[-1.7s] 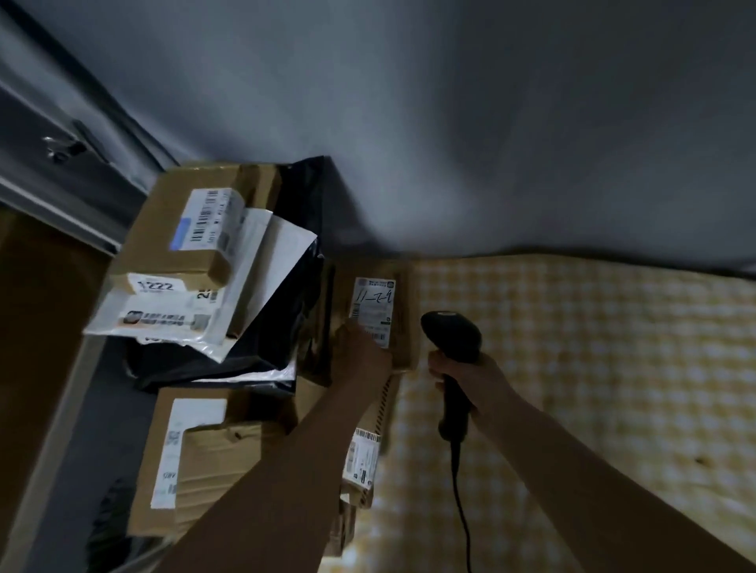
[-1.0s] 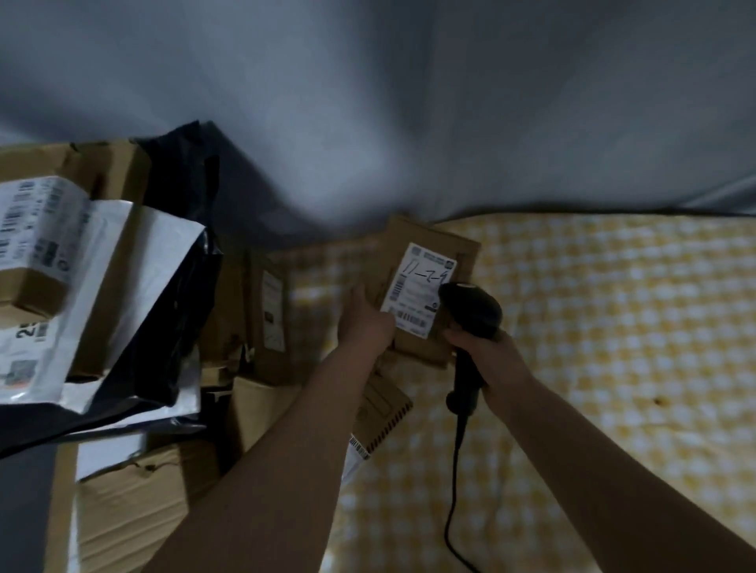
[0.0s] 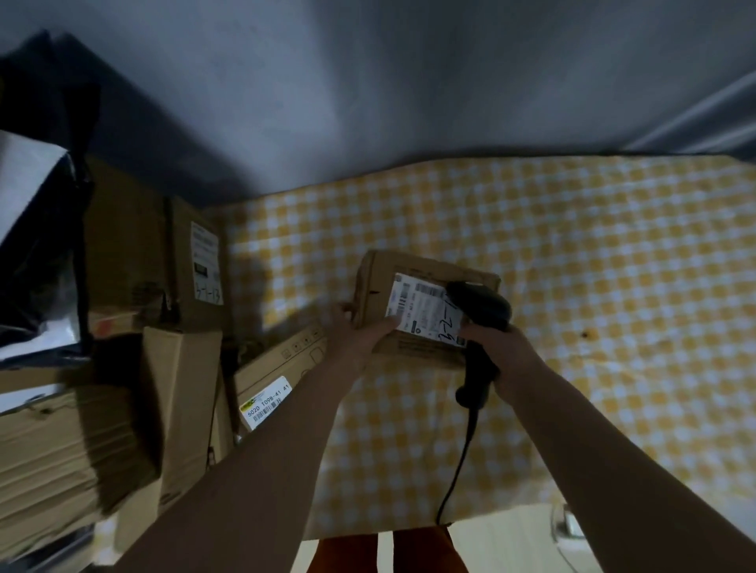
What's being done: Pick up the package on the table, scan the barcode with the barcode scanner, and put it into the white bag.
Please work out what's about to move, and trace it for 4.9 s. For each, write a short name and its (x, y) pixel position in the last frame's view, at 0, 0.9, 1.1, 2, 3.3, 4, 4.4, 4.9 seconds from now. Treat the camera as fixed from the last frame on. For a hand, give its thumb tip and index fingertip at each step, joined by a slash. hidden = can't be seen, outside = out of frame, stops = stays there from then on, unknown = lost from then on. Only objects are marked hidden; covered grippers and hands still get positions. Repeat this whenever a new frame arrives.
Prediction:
black barcode scanner: (481, 328) (481, 347) hidden hidden hidden hidden hidden hidden
cardboard box with handwritten label: (423, 307) (284, 138) hidden hidden hidden hidden hidden hidden
left hand: (398, 318)/(363, 308) (125, 113)/outside unknown
right hand: (456, 336)/(457, 329) (396, 418)/(411, 412) unknown

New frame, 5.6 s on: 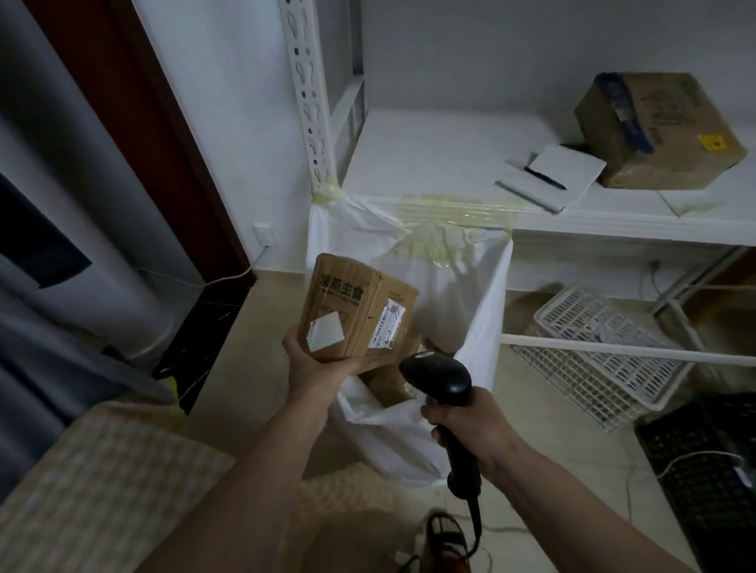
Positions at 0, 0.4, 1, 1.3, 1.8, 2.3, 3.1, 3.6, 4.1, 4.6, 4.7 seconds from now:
black barcode scanner: (446, 399) (470, 319) (500, 318) (491, 318) (432, 321) (249, 558) hidden hidden hidden hidden hidden
cardboard box with handwritten label: (358, 311) (412, 299) (450, 375) stops
left hand: (363, 358)/(304, 324) (430, 326)/(378, 317) (475, 407)/(470, 419) (458, 406)/(438, 407) (376, 363)/(374, 351) outside unknown
right hand: (424, 417)/(424, 411) (459, 328)/(458, 325) (489, 327)/(493, 326) (481, 328)/(484, 328) (424, 338)/(427, 337) outside unknown

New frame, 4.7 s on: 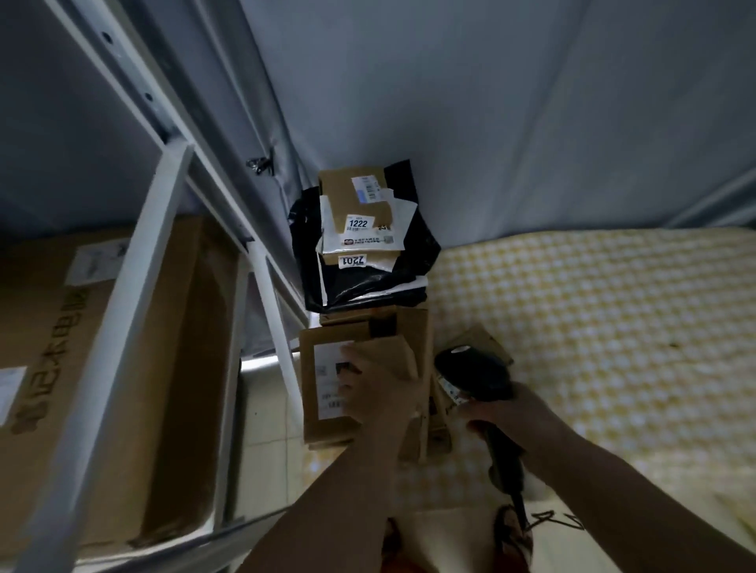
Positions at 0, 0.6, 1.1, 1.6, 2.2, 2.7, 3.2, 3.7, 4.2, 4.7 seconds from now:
black barcode scanner: (484, 393) (535, 367) (618, 332) (608, 381) (569, 371) outside hidden hidden hidden hidden
small wrinkled cardboard box: (383, 366) (438, 372) (476, 337) (412, 230) (395, 216) (626, 369) outside outside outside outside
left hand: (423, 375)/(336, 351) (436, 399)/(448, 369) (520, 424)/(444, 306) (480, 325)/(402, 223) (428, 286)/(379, 220) (674, 395)/(650, 395) outside outside outside outside
right hand: (463, 422)/(467, 411) (488, 378)/(494, 362) (561, 351)/(565, 327) (538, 415)/(534, 417) (494, 394)/(501, 374) outside outside unknown

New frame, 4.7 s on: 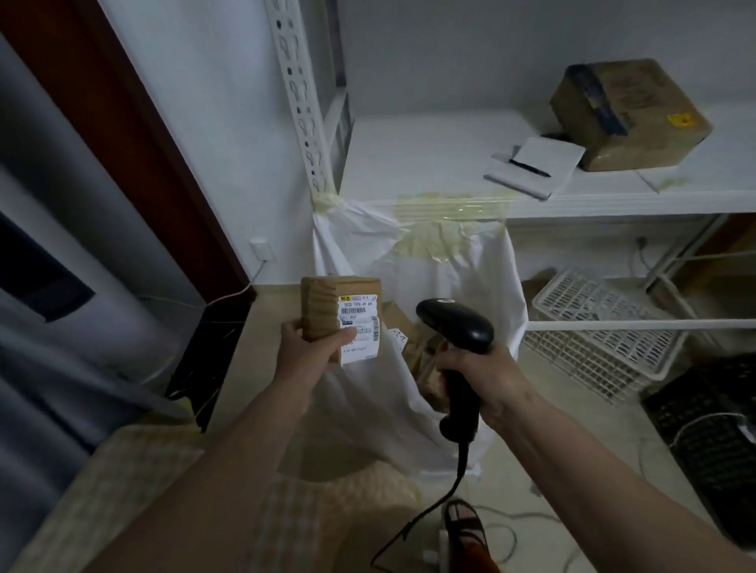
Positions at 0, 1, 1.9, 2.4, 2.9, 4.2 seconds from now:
black barcode scanner: (459, 348) (460, 295) (240, 546) hidden hidden hidden
small wrinkled cardboard box: (341, 317) (397, 328) hidden hidden hidden hidden
left hand: (355, 333)/(320, 320) (400, 343)/(372, 323) outside unknown
right hand: (439, 364)/(443, 357) (448, 310)/(449, 304) outside unknown

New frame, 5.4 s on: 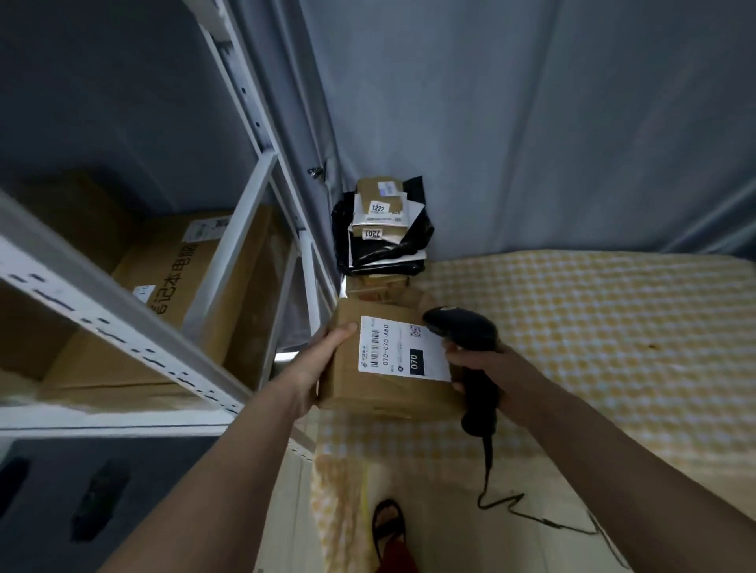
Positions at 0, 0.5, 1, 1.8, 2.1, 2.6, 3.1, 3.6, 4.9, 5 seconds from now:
black barcode scanner: (470, 348) (520, 367) (552, 376) outside outside outside outside outside outside outside
cardboard box with black-and-white 070 label: (390, 358) (406, 336) (436, 326) (662, 342) outside outside outside outside outside outside
left hand: (360, 330)/(356, 332) (414, 312)/(374, 250) (452, 300)/(406, 234) (673, 343)/(620, 348) outside/(741, 393) outside outside outside outside outside
right hand: (444, 359)/(442, 348) (519, 402)/(536, 407) (552, 418)/(561, 423) outside outside outside outside outside outside outside

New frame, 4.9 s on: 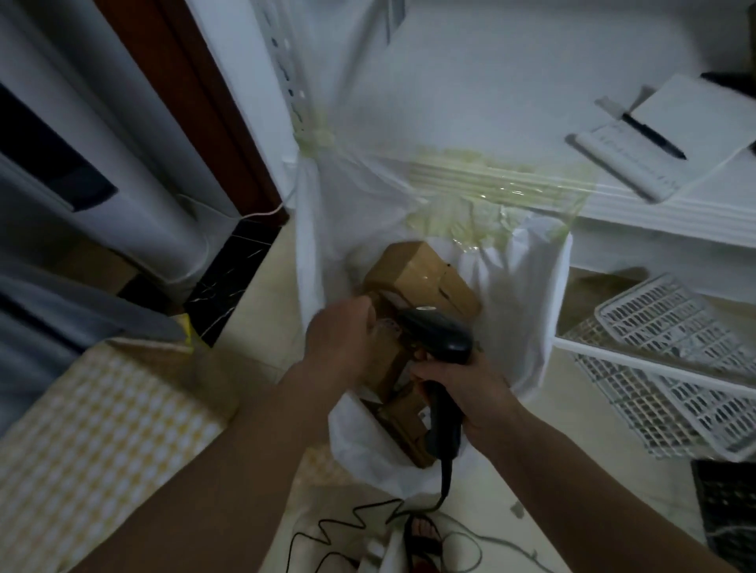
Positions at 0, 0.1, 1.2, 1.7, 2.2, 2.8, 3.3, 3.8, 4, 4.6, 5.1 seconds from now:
black barcode scanner: (439, 360) (408, 366) hidden hidden hidden outside outside outside outside outside hidden
left hand: (369, 316)/(369, 313) (336, 332)/(330, 333) unknown
right hand: (410, 373)/(415, 363) (379, 381)/(382, 373) unknown

